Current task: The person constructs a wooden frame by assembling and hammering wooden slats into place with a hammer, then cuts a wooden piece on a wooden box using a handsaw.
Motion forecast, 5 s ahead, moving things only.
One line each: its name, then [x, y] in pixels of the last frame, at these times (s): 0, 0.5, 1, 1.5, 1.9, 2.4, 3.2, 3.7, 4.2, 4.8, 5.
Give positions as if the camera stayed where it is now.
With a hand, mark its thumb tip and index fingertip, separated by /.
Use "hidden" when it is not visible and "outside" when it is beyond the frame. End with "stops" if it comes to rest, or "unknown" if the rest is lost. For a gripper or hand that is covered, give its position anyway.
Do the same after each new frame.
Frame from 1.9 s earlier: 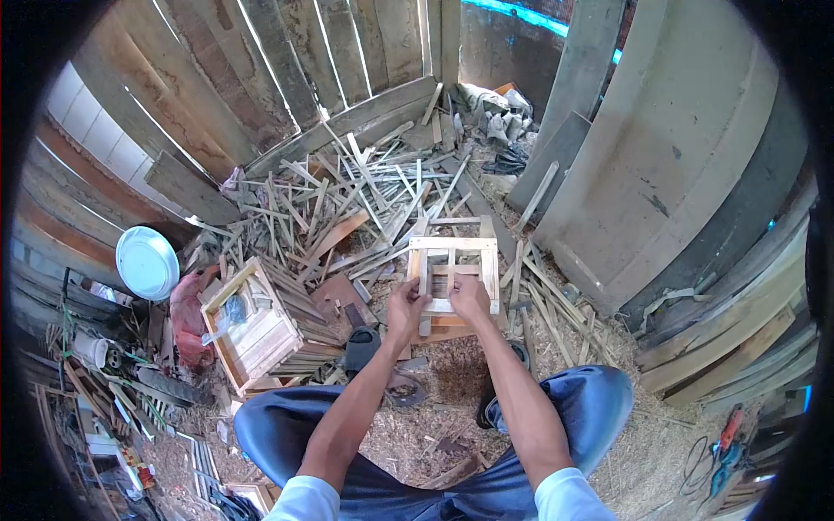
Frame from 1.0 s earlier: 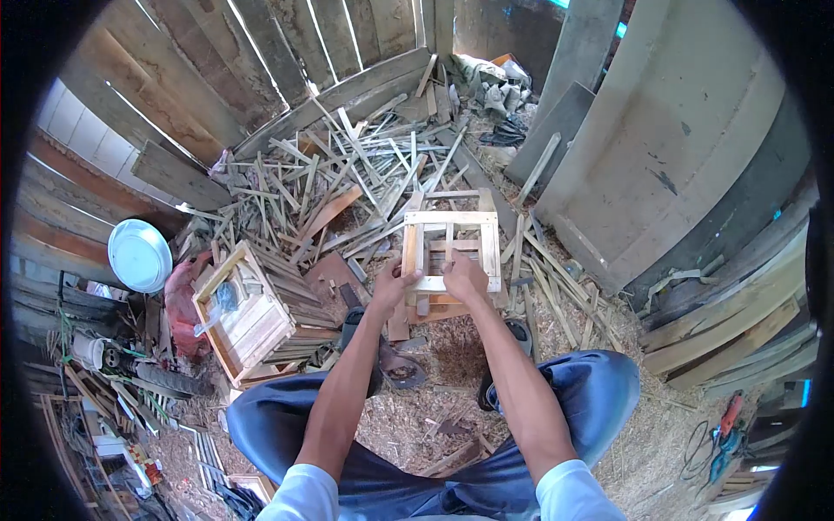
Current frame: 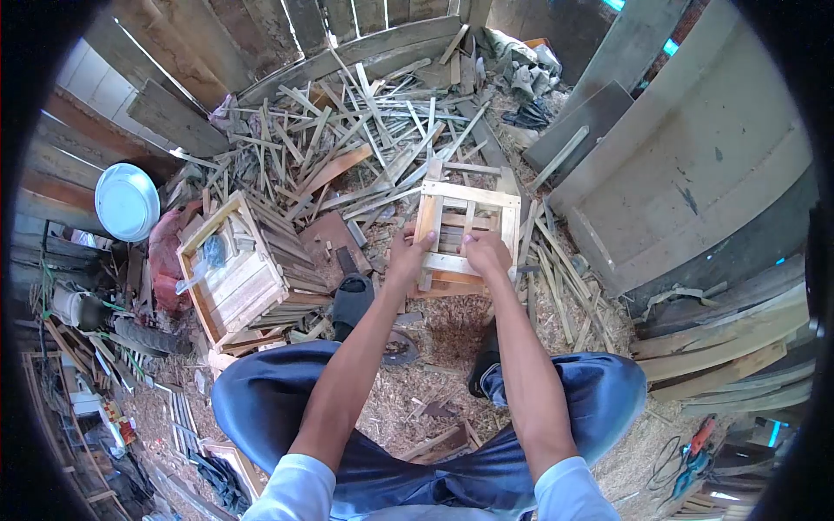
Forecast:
wooden-handled hammer: hidden hidden hidden hidden hidden [541, 320] [541, 315] [529, 217] [463, 223] [459, 229] [460, 229]
left hand: [435, 230]/[420, 228] [434, 230]/[419, 228] [433, 229]/[422, 228] [437, 204]/[425, 216] [435, 198]/[429, 210] [543, 331]/[548, 322] [547, 304]/[545, 299] [432, 210]/[416, 212] [436, 211]/[439, 216] stops
right hand: [469, 233]/[467, 240] [467, 232]/[465, 239] [468, 231]/[471, 235] [483, 204]/[485, 205] [478, 187]/[479, 182] [572, 306]/[569, 305] [536, 312]/[542, 315] [530, 218]/[526, 229] [467, 244]/[472, 245] [468, 249]/[477, 253] [469, 251]/[475, 252]

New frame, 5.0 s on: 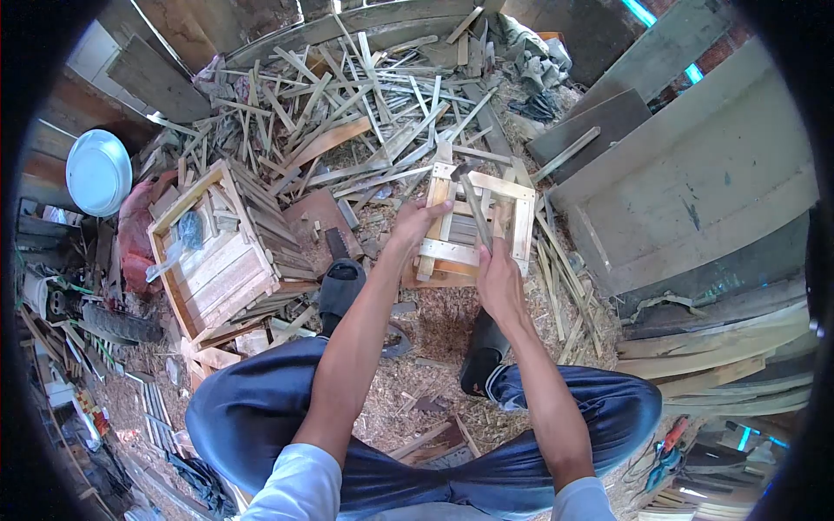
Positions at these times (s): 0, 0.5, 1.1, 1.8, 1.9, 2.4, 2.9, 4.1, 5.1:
wooden-handled hammer: [478, 221] [514, 229] [518, 238] [522, 239] [523, 239] [523, 238] [527, 241] [523, 227] [482, 250]
left hand: [452, 200]/[447, 206] [448, 203]/[434, 195] [481, 235]/[471, 230] [482, 239]/[472, 227] [481, 240]/[471, 227] [474, 234]/[472, 220] [475, 247]/[471, 226] [445, 219]/[422, 202] [448, 209]/[424, 206]
right hand: [488, 246]/[491, 248] [515, 248]/[515, 252] [519, 259]/[524, 257] [523, 258]/[526, 260] [524, 258]/[527, 262] [525, 259]/[528, 263] [530, 264]/[531, 269] [545, 233]/[545, 225] [503, 268]/[505, 265]

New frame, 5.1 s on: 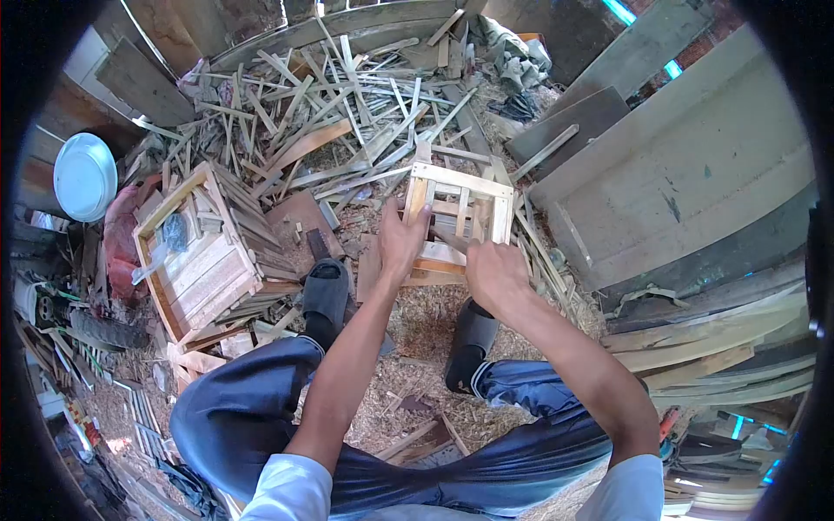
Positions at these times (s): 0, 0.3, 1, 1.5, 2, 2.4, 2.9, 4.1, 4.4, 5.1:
wooden-handled hammer: [460, 245] [462, 243] [467, 232] [465, 242] [466, 244] [465, 246] [471, 242] [462, 283] [443, 291] [455, 293]
left hand: [426, 207]/[403, 204] [427, 206]/[409, 208] [425, 205]/[408, 207] [426, 205]/[407, 207] [426, 208]/[407, 208] [423, 203]/[400, 203] [425, 206]/[404, 204] [430, 204]/[427, 204] stops
right hand: [482, 262]/[484, 259] [483, 261]/[481, 262] [487, 251]/[485, 253] [483, 256]/[483, 258] [484, 254]/[487, 258] [485, 245]/[489, 251] [492, 261]/[494, 259] [459, 299]/[449, 309] [440, 307]/[430, 317] [453, 308]/[438, 322]

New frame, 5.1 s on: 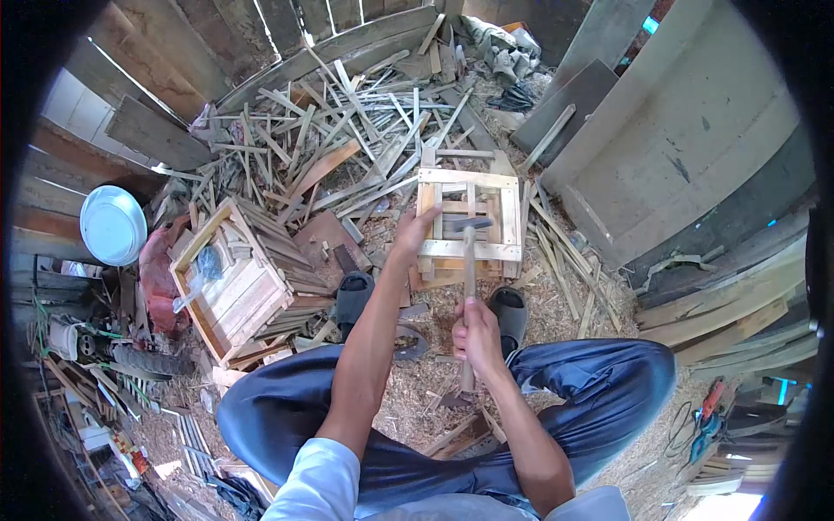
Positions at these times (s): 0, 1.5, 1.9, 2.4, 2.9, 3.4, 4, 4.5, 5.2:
wooden-handled hammer: [469, 284] [504, 272] [517, 265] [501, 263] [502, 266] [506, 250] [503, 244] stops
left hand: [439, 202]/[439, 207] [438, 203]/[430, 204] [467, 233]/[459, 230] [471, 235]/[465, 236] [477, 233]/[469, 235] [469, 230]/[462, 237] stops
right hand: [469, 298]/[457, 313] [507, 276]/[497, 291] [520, 274]/[508, 284] [503, 271]/[495, 275] [502, 276]/[495, 282] [509, 250]/[495, 260] [505, 253]/[493, 258] stops

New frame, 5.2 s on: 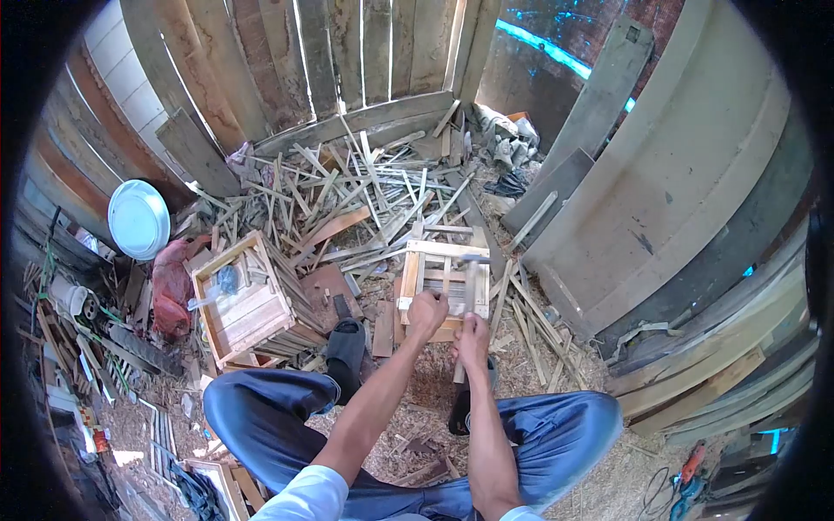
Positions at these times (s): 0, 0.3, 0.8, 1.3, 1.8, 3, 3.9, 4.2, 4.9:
light wooden crate frame: [444, 281] [444, 281] [444, 282] [447, 285] [447, 281] [446, 290] [440, 346] stops
wooden-handled hammer: [469, 302] [466, 302] [467, 307] [470, 312] [470, 311] [447, 296] [513, 372] [488, 380] [473, 383]
short thin wooden slat: [446, 277] [445, 279] [445, 276] [437, 271] [441, 274] [431, 312] [448, 402] [448, 402] hidden
left hand: [446, 292]/[440, 295] [444, 294]/[439, 297] [445, 291]/[440, 295] [429, 282]/[436, 286] [416, 283]/[406, 272] [420, 314]/[405, 302] [410, 363]/[403, 355] [409, 369]/[393, 360] [412, 371]/[397, 360]
right hand: [469, 311]/[461, 317] [463, 312]/[454, 316] [466, 317]/[457, 321] [469, 318]/[460, 322] [463, 316]/[459, 324] [426, 315]/[437, 310] [487, 378]/[493, 373] [470, 378]/[469, 377] [448, 383]/[451, 380]

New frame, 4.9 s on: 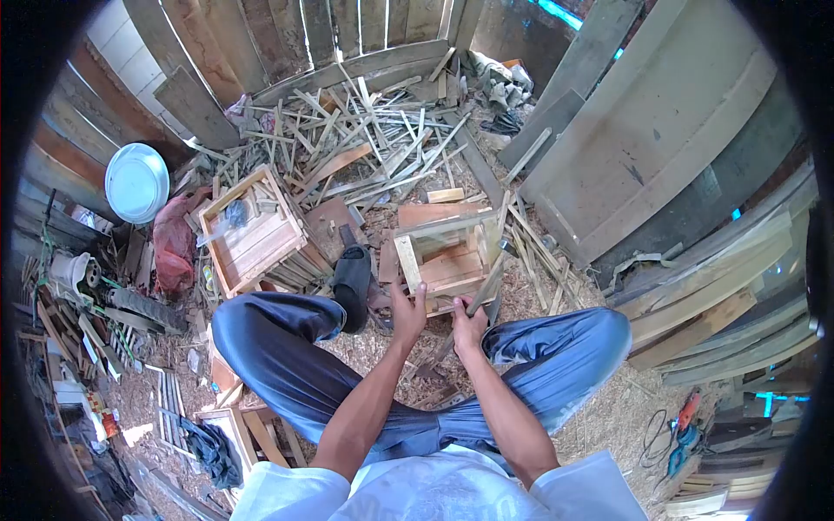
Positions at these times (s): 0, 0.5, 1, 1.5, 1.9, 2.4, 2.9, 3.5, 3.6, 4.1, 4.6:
light wooden crate frame: [450, 260] [448, 254] [447, 247] [448, 240] [445, 240] stops
wooden-handled hammer: [480, 298] [489, 281] [482, 281] [476, 268] [484, 261] [483, 252] [483, 251] [483, 265] stops
short thin wooden slat: hidden hidden [447, 287] [447, 276] [455, 272] [459, 263] [463, 264] [459, 268] stops
left hand: [422, 282]/[406, 274] [422, 275]/[407, 270] [420, 264]/[410, 262] [419, 263]/[408, 259] [418, 260]/[408, 255] [429, 250]/[419, 233] [455, 252]/[451, 233] [461, 252]/[449, 235] [458, 253]/[450, 234] stops
right hand: [456, 298]/[459, 296] [461, 285]/[463, 278] [453, 287]/[454, 282] [453, 276]/[457, 272] [462, 270]/[469, 261] [462, 265]/[469, 252] [462, 265]/[470, 255] [469, 278]/[476, 275] [468, 278]/[476, 276] [467, 279]/[474, 276] [464, 283]/[470, 277]

